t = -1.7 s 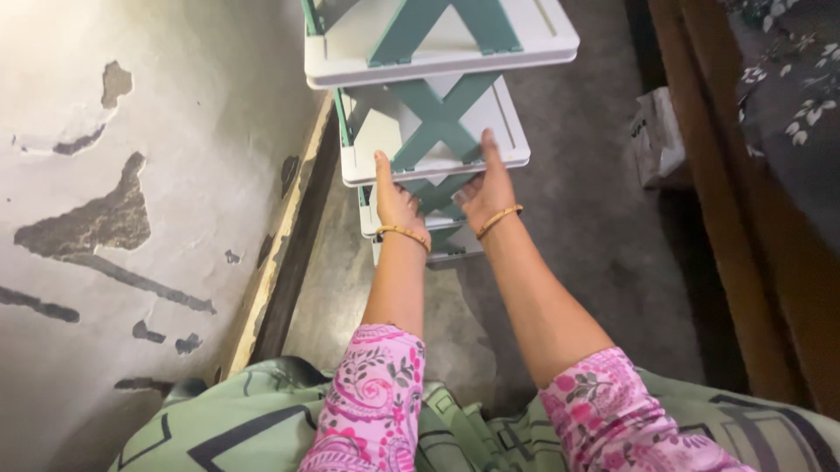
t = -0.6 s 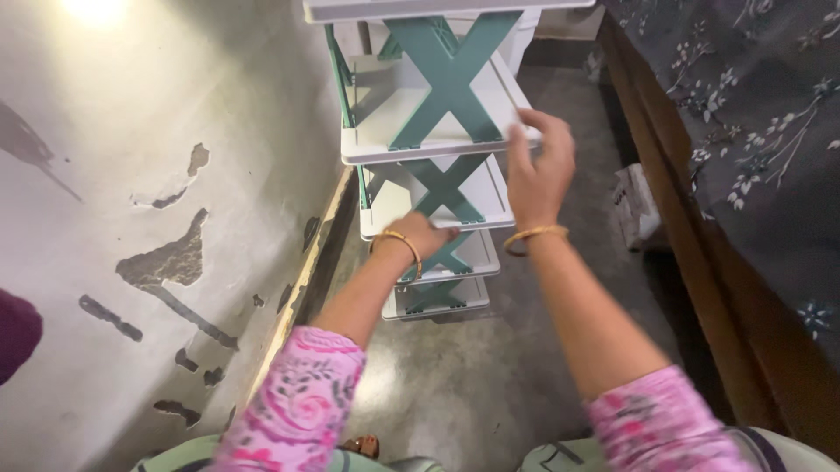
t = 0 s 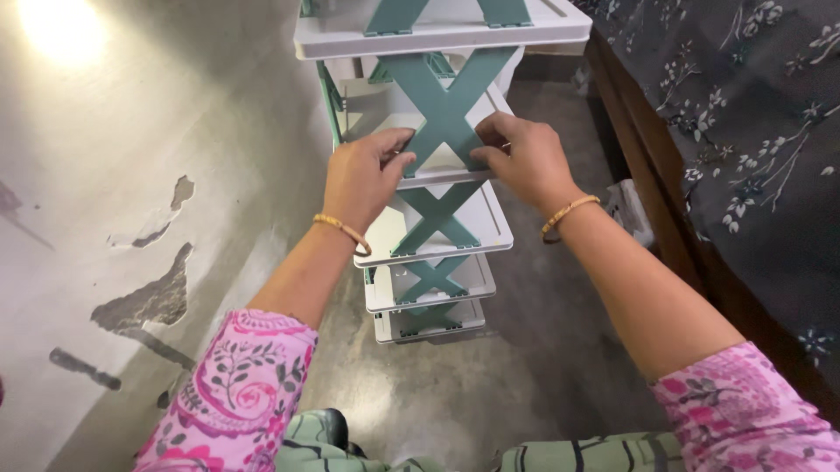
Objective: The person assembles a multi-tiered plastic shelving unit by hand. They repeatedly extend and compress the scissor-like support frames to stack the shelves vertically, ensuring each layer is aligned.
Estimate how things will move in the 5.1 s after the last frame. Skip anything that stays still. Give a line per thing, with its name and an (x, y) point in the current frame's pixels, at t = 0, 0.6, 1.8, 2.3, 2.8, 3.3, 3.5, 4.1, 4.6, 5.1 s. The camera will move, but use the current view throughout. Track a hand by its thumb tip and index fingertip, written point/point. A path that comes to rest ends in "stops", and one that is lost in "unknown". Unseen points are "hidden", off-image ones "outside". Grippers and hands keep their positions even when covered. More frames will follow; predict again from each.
white and green tiered plastic shelving unit: (437, 151) (433, 142) (423, 103) (412, 112) (424, 123) (433, 116) (446, 126) (450, 122) (440, 106) (438, 111)
left hand: (410, 158)/(409, 133) (410, 155)/(410, 131) outside outside (276, 56)/(291, 63) (289, 58)/(322, 63) (360, 62)/(381, 79) (442, 134)/(432, 144) (376, 72)/outside (351, 48)/outside
right hand: (479, 154)/(482, 136) (477, 154)/(480, 137) outside (486, 3)/outside (395, 126)/(437, 65) (443, 116)/(466, 65) (526, 102)/(548, 58) (609, 49)/(609, 26) (491, 49)/outside (506, 100)/outside

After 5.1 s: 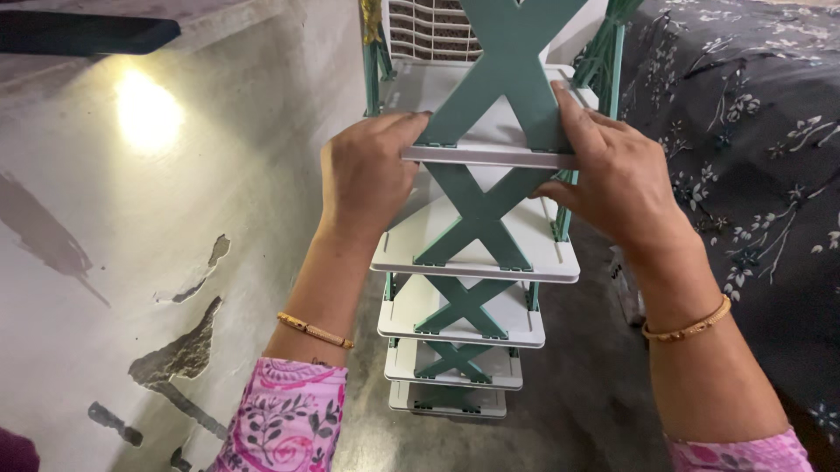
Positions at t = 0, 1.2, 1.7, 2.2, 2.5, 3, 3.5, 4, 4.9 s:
white and green tiered plastic shelving unit: (478, 203) (479, 206) (461, 198) (466, 203) (459, 204) (469, 207) (470, 210) (463, 212) (461, 230)
left hand: (406, 151)/(425, 118) (379, 144)/(388, 126) (580, 198)/(598, 179) (376, 141)/(402, 86) (397, 163)/(396, 97) (408, 160)/(409, 108) (420, 180)/(419, 130) (407, 254)/(425, 206) (414, 263)/(415, 212)
right hand: (535, 194)/(557, 85) (491, 162)/(498, 159) (607, 139)/(598, 107) (523, 191)/(536, 105) (495, 199)/(529, 93) (502, 201)/(539, 93) (523, 182)/(535, 130) (503, 284)/(503, 219) (493, 279)/(501, 221)

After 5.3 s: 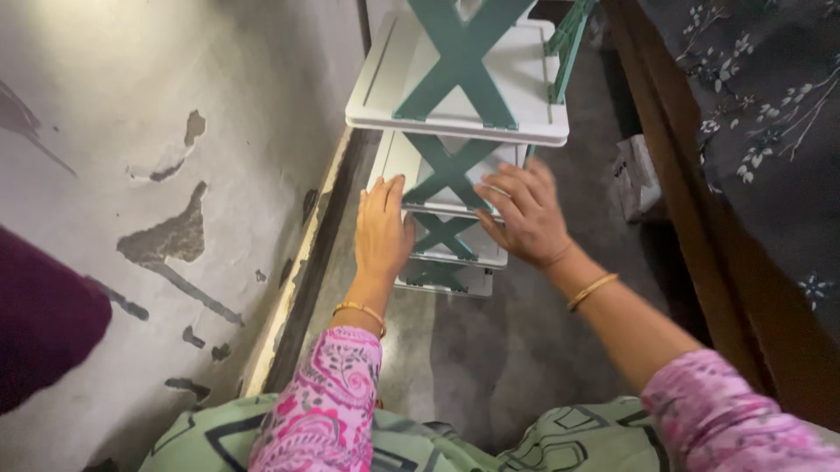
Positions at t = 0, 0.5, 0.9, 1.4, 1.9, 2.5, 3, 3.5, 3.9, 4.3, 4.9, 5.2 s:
white and green tiered plastic shelving unit: (457, 125) (452, 152) (453, 161) (455, 169) (458, 184) (461, 197) (453, 192) (448, 173) (445, 168) (447, 164) (460, 160) (458, 164)
left hand: (411, 209)/(400, 173) (427, 189)/(422, 180) (428, 191)/(422, 182) (400, 238)/(395, 225) (429, 250)/(427, 242) (433, 254)/(429, 248) (429, 258)/(423, 255) (478, 255)/(433, 246) (477, 257)/(433, 246) (434, 226)/(392, 206) (437, 252)/(432, 234) (426, 253)/(430, 241)
right hand: (478, 209)/(478, 181) (471, 199)/(474, 194) (470, 200)/(471, 197) (483, 226)/(489, 224) (464, 260)/(468, 249) (469, 266)/(473, 261) (483, 271)/(490, 264) (508, 217)/(511, 203) (520, 186)/(502, 189) (487, 224)/(504, 196) (483, 244)/(483, 227) (472, 246)/(475, 241)

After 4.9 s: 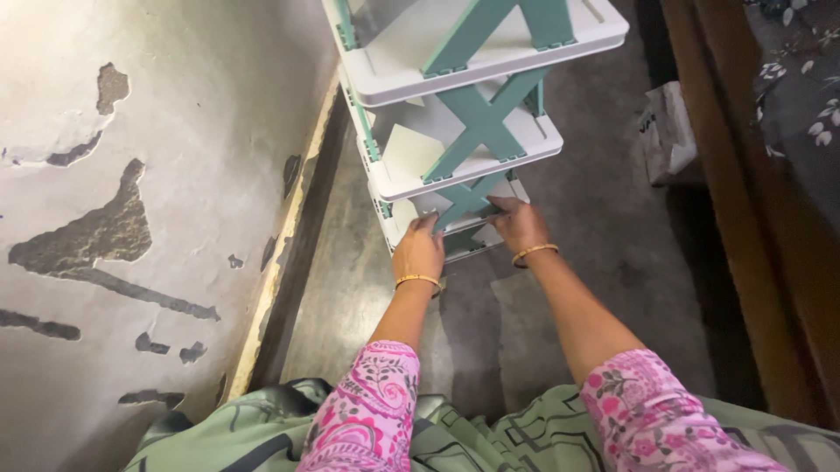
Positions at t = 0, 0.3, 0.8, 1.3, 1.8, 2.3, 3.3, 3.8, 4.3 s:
white and green tiered plastic shelving unit: (459, 118) (458, 123) (452, 149) (455, 152) (455, 156) (452, 155) (436, 187) (444, 184) (441, 172)
left hand: (438, 232)/(430, 211) (426, 233)/(429, 219) (422, 242)/(425, 239) (448, 237)/(431, 213) (474, 231)/(443, 223) (431, 184)/(423, 163) (423, 189)/(410, 176) unknown
right hand: (492, 217)/(490, 198) (479, 221)/(482, 214) (479, 232)/(484, 225) (473, 223)/(482, 207) (501, 223)/(499, 205) (498, 176)/(500, 157) (491, 168)/(495, 159) (520, 115)/(527, 103) (538, 68)/(540, 74)

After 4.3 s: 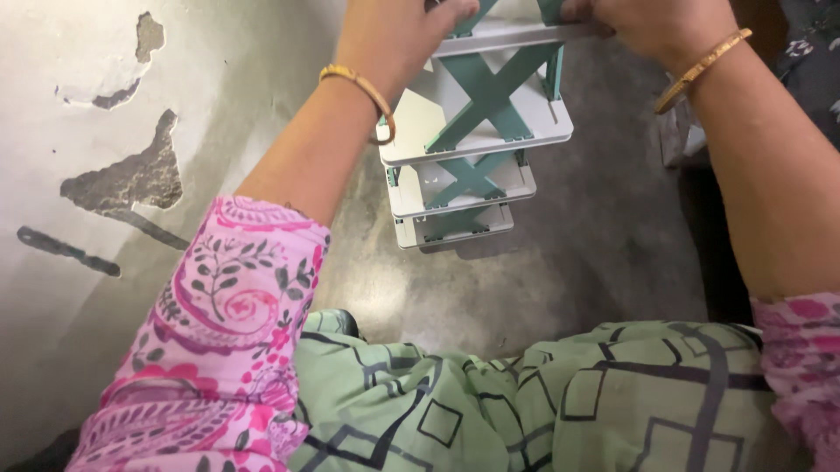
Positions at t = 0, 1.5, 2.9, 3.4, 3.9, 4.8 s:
white and green tiered plastic shelving unit: (475, 105) (485, 0) outside outside outside outside
left hand: (471, 6)/(445, 6) outside outside outside outside outside
right hand: (576, 4)/(576, 12) outside outside outside outside outside

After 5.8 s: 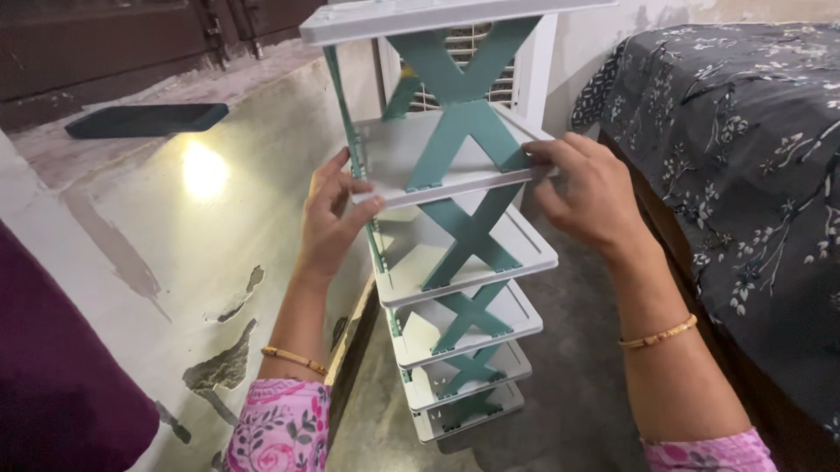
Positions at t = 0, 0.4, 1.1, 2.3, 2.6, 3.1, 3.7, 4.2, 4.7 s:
white and green tiered plastic shelving unit: (457, 216) (462, 214) (464, 221) (455, 239) (462, 244) (461, 244) (453, 245) (452, 252) (464, 253)
left hand: (381, 200)/(375, 187) (452, 122)/(421, 81) (452, 116)/(443, 83) (453, 245)/(443, 248) (445, 298)/(427, 279) (440, 303)/(440, 253) (430, 299)/(420, 246) (415, 300)/(422, 248) (384, 272)/(374, 229)
right hand: (546, 180)/(533, 149) (518, 138)/(525, 92) (501, 130)/(508, 78) (550, 173)/(560, 184) (512, 276)/(511, 247) (507, 288)/(506, 253) (488, 300)/(486, 250) (505, 289)/(492, 260) (459, 309)/(458, 267)

